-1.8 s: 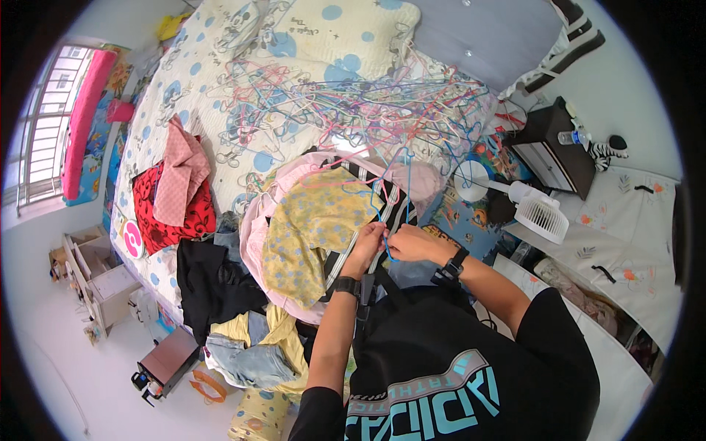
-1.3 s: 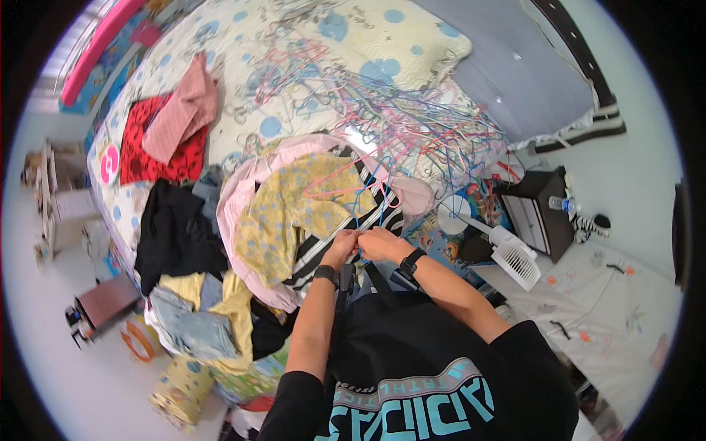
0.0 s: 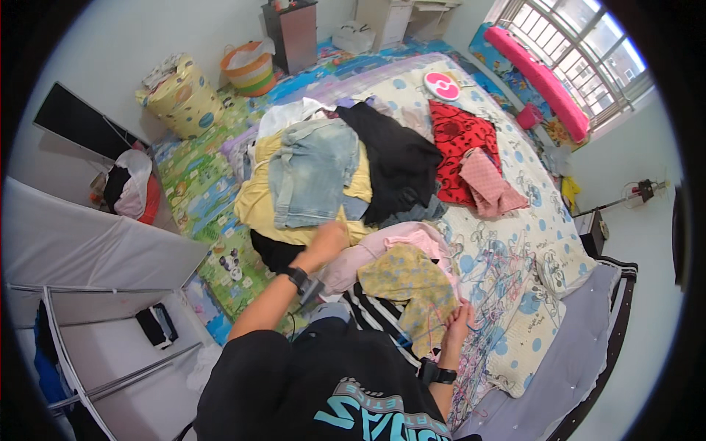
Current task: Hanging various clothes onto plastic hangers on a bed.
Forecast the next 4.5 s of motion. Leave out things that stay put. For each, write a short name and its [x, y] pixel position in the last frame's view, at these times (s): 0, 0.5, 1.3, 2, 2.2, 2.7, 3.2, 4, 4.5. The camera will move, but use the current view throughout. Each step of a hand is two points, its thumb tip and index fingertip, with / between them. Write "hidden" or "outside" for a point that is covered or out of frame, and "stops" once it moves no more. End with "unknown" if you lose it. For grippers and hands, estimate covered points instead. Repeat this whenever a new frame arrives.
blue plastic hanger: [450, 303] [426, 291] [501, 311] [480, 350] [511, 379] [475, 400] [470, 354] [475, 343] [475, 357]
light blue denim shorts: [313, 171] [317, 169] [445, 248] [443, 356] [425, 315] [455, 288] [420, 315] [452, 311] [463, 328]
left hand: [343, 239]/[342, 232] [322, 219]/[312, 213] [418, 230]/[424, 213] [446, 326]/[461, 322] [449, 284]/[450, 283] [455, 278]/[463, 277] [444, 279]/[456, 281] [463, 295]/[484, 302] [469, 314]/[487, 326]
right hand: [466, 303]/[460, 300] [434, 293]/[429, 296] [472, 306]/[486, 298] [473, 367]/[482, 364] [510, 404]/[509, 391] [474, 414]/[476, 412] [469, 354]/[467, 357] [471, 335]/[465, 340] [469, 351]/[466, 352]

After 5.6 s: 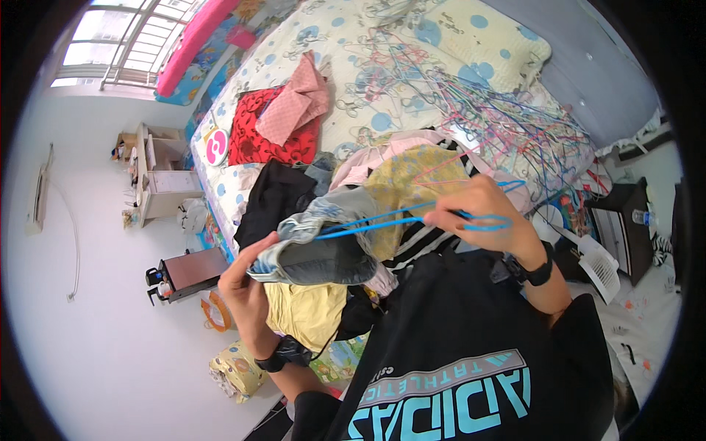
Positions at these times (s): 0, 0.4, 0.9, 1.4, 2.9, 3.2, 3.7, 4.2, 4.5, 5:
blue plastic hanger: [414, 218] [396, 226] [427, 224] [418, 244] [291, 257] [321, 263] [347, 252] [372, 271] [383, 280] [414, 278]
light blue denim shorts: [320, 240] [324, 244] [352, 249] [364, 256] [327, 271] [338, 264] [377, 253] [387, 290] [400, 276] [426, 293]
left hand: [268, 262]/[269, 240] [268, 258]/[272, 236] [284, 275]/[292, 250] [338, 269]/[356, 249] [223, 309]/[225, 301] [271, 289]/[270, 279] [317, 286]/[318, 282] [314, 326]/[311, 321] [322, 321]/[315, 314] [342, 325]/[339, 318]
right hand: [425, 225]/[442, 225] [403, 233]/[425, 231] [432, 230]/[435, 229] [390, 266]/[403, 263] [423, 218]/[416, 211] [441, 213]/[437, 214] [406, 214]/[388, 161] [432, 243]/[425, 227] [453, 244]/[451, 225] [488, 251]/[482, 241]

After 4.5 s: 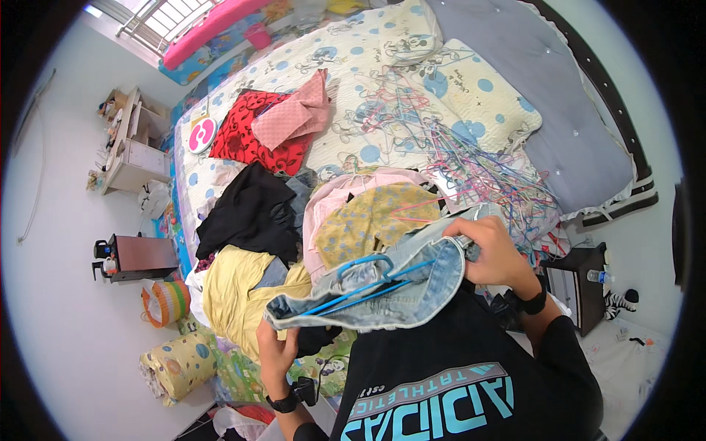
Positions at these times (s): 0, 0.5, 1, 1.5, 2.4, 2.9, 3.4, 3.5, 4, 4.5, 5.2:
blue plastic hanger: [373, 287] [402, 289] [399, 292] [385, 298] [357, 287] hidden hidden hidden hidden hidden hidden
light blue denim shorts: [381, 290] [405, 310] [405, 310] [376, 304] [378, 317] [374, 229] stops
pink plastic hanger: hidden hidden hidden hidden hidden [462, 193] [455, 211] [452, 208] [483, 222] [480, 159] [410, 203]
left hand: [295, 325]/[288, 315] [318, 330]/[316, 322] [331, 331]/[326, 320] [285, 335]/[291, 328] [282, 345]/[279, 335] [327, 259]/[326, 256] [344, 383]/[346, 386] [340, 362]/[343, 366] [349, 312]/[353, 314] [344, 300]/[347, 302] [325, 242]/[332, 237]
right hand: [447, 259]/[448, 242] [472, 272]/[468, 262] [471, 269]/[458, 260] [469, 272]/[465, 249] [466, 278]/[471, 268] [448, 200]/[450, 199] [463, 208]/[464, 213] [461, 203]/[458, 207] [497, 216]/[494, 215] [510, 166]/[507, 166] [391, 214]/[389, 213]

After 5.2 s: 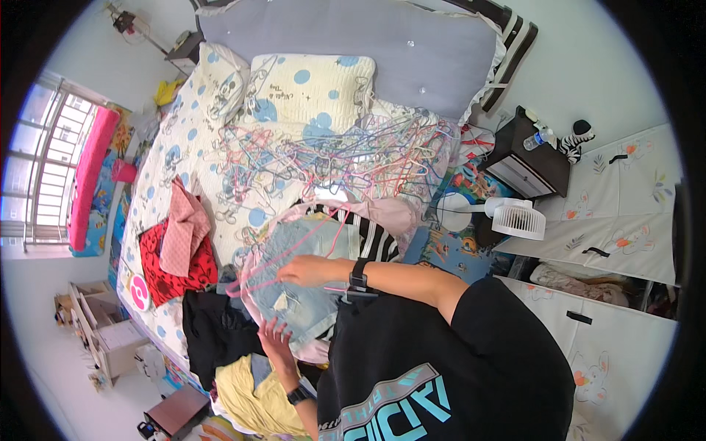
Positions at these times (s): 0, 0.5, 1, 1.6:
pink plastic hanger: [289, 259] [302, 334] [306, 340] [319, 309]
left hand: [261, 332]/[266, 322] [268, 344]/[275, 344] [295, 366]/[301, 362] [314, 434]/[317, 425]
right hand: [283, 279]/[284, 277] [315, 334]/[307, 333] [309, 333]/[306, 329] [320, 309]/[317, 303]

